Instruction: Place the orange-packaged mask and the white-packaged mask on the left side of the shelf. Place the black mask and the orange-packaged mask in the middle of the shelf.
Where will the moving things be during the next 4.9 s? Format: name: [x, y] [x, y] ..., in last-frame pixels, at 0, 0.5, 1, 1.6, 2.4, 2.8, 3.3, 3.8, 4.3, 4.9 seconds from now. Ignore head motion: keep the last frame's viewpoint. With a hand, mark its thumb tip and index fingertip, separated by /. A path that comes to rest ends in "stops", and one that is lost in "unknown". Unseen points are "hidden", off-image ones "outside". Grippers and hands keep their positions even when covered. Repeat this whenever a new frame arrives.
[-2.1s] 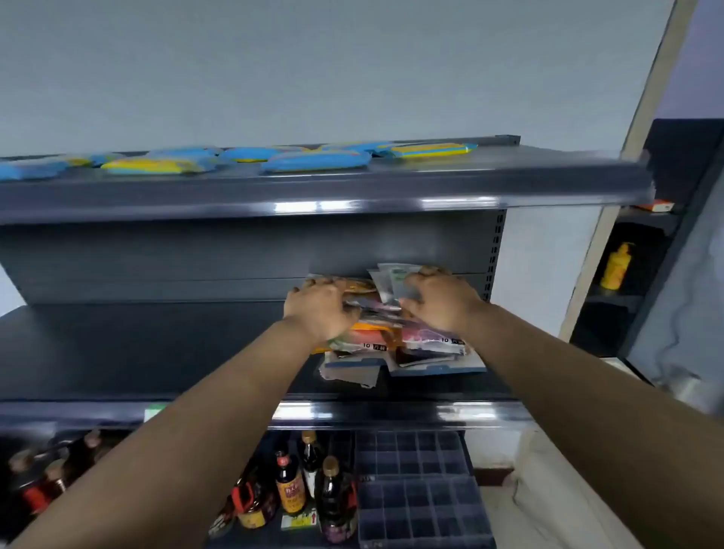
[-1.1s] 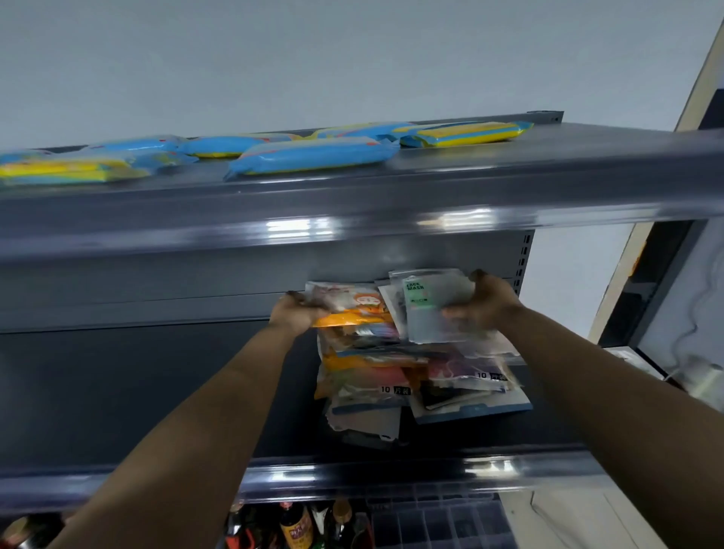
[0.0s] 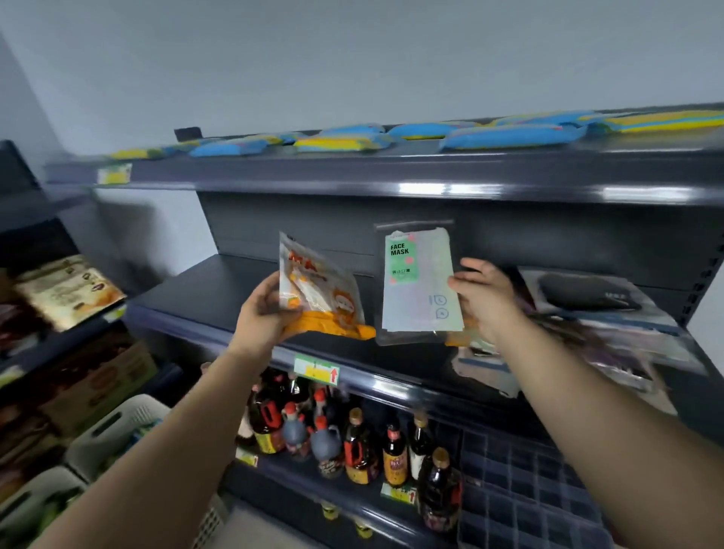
orange cartoon mask packet: [321, 294] [173, 313] [149, 306] [198, 283] [213, 279] [219, 273] stops
white face mask packet with green label: [417, 282] [271, 295] [243, 299] [272, 294] [275, 292] [277, 289] stops
left hand: [304, 309]/[294, 275] [149, 330]/[148, 293] [128, 318]/[133, 289] [179, 289]/[179, 278] [208, 287]/[218, 274] [212, 281]/[223, 270] [254, 273]/[266, 257] [351, 302]/[367, 273] [463, 297]/[473, 271] [526, 277]/[519, 260]
right hand: [445, 283]/[457, 265] [286, 300]/[306, 282] [248, 302]/[269, 287] [275, 288]/[290, 279] [243, 300]/[260, 291] [243, 297]/[261, 288] [269, 285]/[285, 276] [368, 327]/[390, 297] [494, 328]/[522, 306] [572, 293]/[595, 276]

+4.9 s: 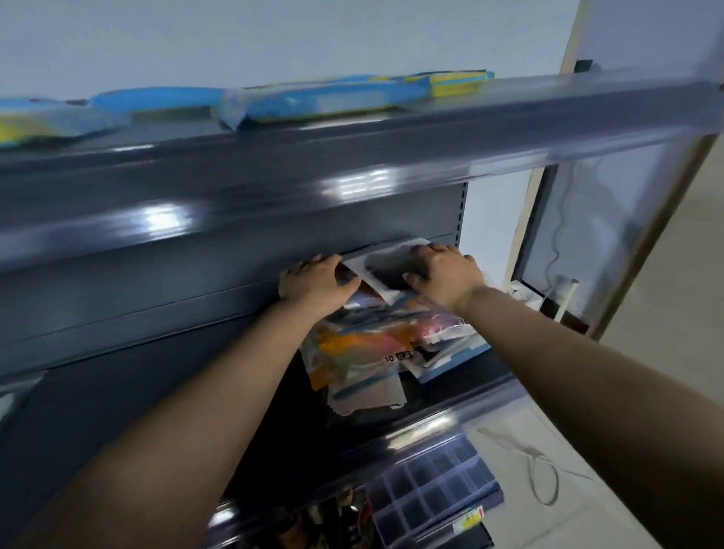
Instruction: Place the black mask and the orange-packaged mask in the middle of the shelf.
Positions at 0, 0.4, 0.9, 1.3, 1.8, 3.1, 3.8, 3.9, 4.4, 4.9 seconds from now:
black LIKE mask packet: [390, 267] [399, 268] [379, 249] [361, 245] [322, 262] [275, 309] [88, 484] [92, 484] [115, 443] [96, 429]
orange cartoon mask packet: hidden hidden [406, 270] [387, 267] [372, 270] [368, 257] [201, 297] [187, 305] [131, 312] [63, 336]
left hand: [358, 271]/[339, 253] [383, 267]/[352, 258] [349, 262]/[322, 253] [331, 263]/[308, 245] [292, 285]/[267, 267] [231, 353]/[210, 326] outside outside [15, 479]/[7, 477] outside
right hand: [405, 272]/[412, 248] [412, 270]/[431, 252] [439, 261]/[440, 254] [449, 268]/[456, 253] [438, 266]/[442, 243] [435, 253]/[436, 240] [248, 335]/[229, 296] [226, 346]/[209, 307] [143, 344]/[127, 312] [40, 369]/[20, 342]

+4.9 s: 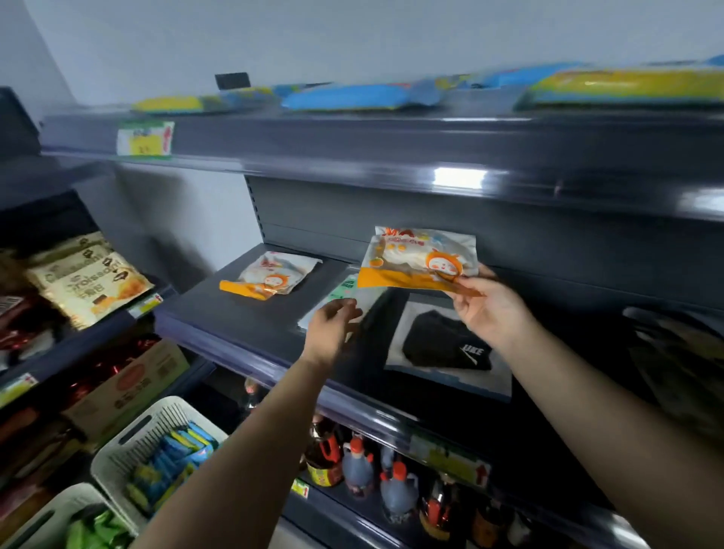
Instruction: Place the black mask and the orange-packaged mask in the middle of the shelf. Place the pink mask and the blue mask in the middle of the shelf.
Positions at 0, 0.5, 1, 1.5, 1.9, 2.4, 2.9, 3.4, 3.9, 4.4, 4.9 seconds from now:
orange cartoon mask packet: [420, 259] [282, 292] [283, 271] [290, 276] [288, 275] [286, 268] stops
left hand: [353, 302]/[358, 306] [224, 304]/[220, 292] [222, 265]/[219, 254] [251, 284]/[260, 272] [242, 290]/[254, 268] [295, 280]/[310, 254] [532, 396]/[544, 341] outside outside outside outside
right hand: [454, 284]/[461, 260] [271, 304]/[280, 277] [261, 279]/[284, 263] [255, 281]/[268, 277] [262, 288]/[283, 272] [329, 306]/[355, 282] [630, 486]/[682, 435] outside outside outside outside

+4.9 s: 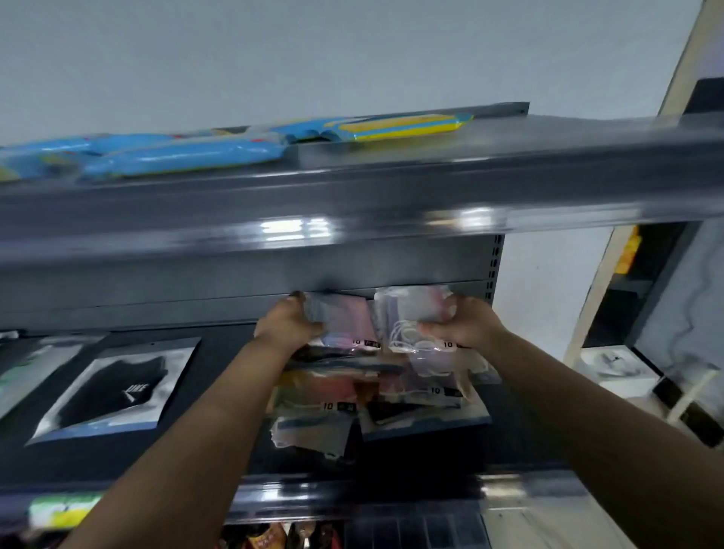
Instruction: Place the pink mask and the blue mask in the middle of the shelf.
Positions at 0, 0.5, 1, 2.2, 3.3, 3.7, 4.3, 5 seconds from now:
blue and pink mask pack: [342, 321] [340, 321] [338, 320] outside outside [63, 400] hidden hidden
purple, white and pink mask pack: [414, 318] [419, 322] [423, 330] [67, 409] [10, 447] [133, 380] [198, 386] [194, 363]
left hand: [326, 327]/[304, 303] [308, 320]/[301, 319] [301, 330]/[290, 316] outside outside [45, 418]/[42, 406] [143, 409]/[164, 393] [142, 373]/[167, 356]
right hand: [413, 328]/[437, 319] [432, 337]/[451, 327] [435, 343]/[454, 328] [101, 443]/[129, 401] [12, 486]/[46, 448] [142, 406]/[175, 380] [177, 409]/[215, 352] [154, 395]/[182, 342]

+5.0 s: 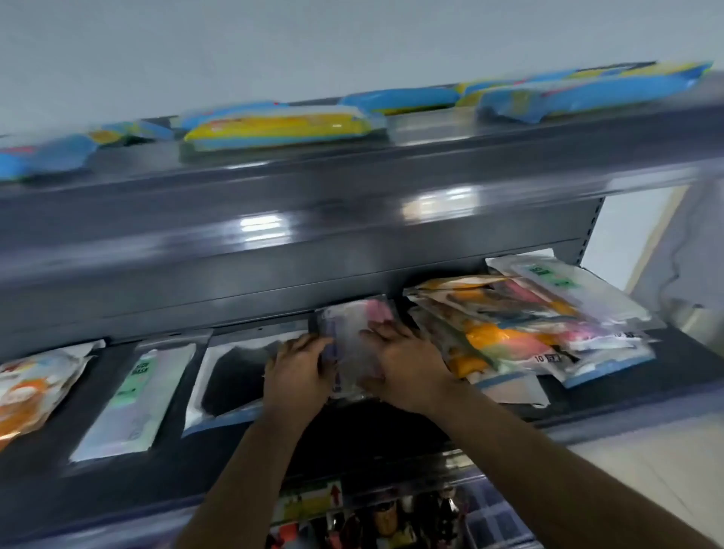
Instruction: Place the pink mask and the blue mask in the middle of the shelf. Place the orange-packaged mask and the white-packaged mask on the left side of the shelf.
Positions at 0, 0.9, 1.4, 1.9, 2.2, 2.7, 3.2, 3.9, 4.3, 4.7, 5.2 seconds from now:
orange cartoon mask packet: [466, 289] [466, 289] [469, 290] [458, 266] [440, 268] [263, 360] outside outside outside outside [11, 368]
white face mask packet with green label: [571, 289] [571, 289] [576, 287] [568, 269] [540, 252] [393, 311] [204, 416] [160, 383] [159, 387] [155, 389] [171, 374]
left hand: [334, 354]/[335, 337] [456, 270]/[442, 281] [473, 295]/[428, 287] [456, 277]/[438, 257] [430, 285]/[427, 265] [236, 413]/[208, 400] outside outside outside outside outside
right hand: [355, 374]/[357, 320] [575, 279]/[558, 261] [569, 292]/[574, 271] [584, 264]/[578, 250] [563, 246]/[554, 227] [420, 299]/[414, 263] [215, 418]/[240, 365] [157, 383]/[191, 352] [117, 417]/[126, 384] [68, 398]/[86, 369] outside/[14, 373]

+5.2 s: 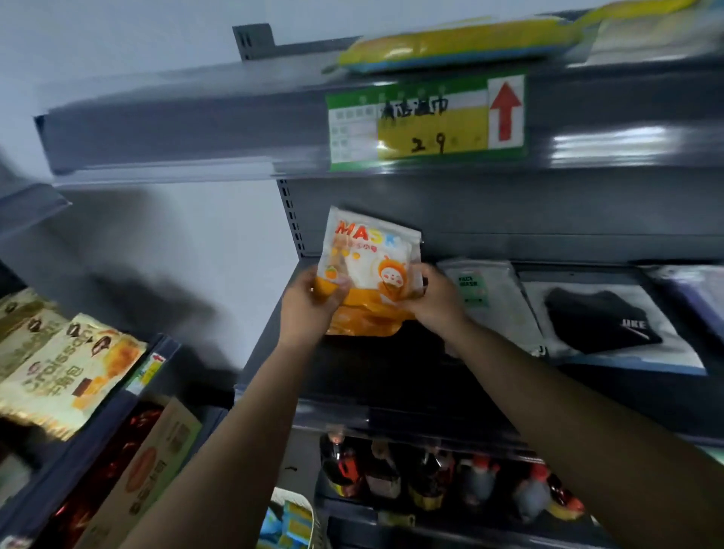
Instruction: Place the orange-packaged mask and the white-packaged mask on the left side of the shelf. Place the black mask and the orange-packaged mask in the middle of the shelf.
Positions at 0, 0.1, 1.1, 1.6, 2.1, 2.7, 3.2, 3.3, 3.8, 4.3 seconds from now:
orange cartoon mask packet: [369, 263] [372, 268] [378, 279] stops
left hand: [349, 278]/[334, 269] [353, 278]/[337, 275] [507, 286]/[491, 241] outside outside outside outside outside outside outside
right hand: [377, 297]/[401, 267] [382, 292]/[407, 268] [545, 297]/[557, 261] outside outside outside outside outside outside outside

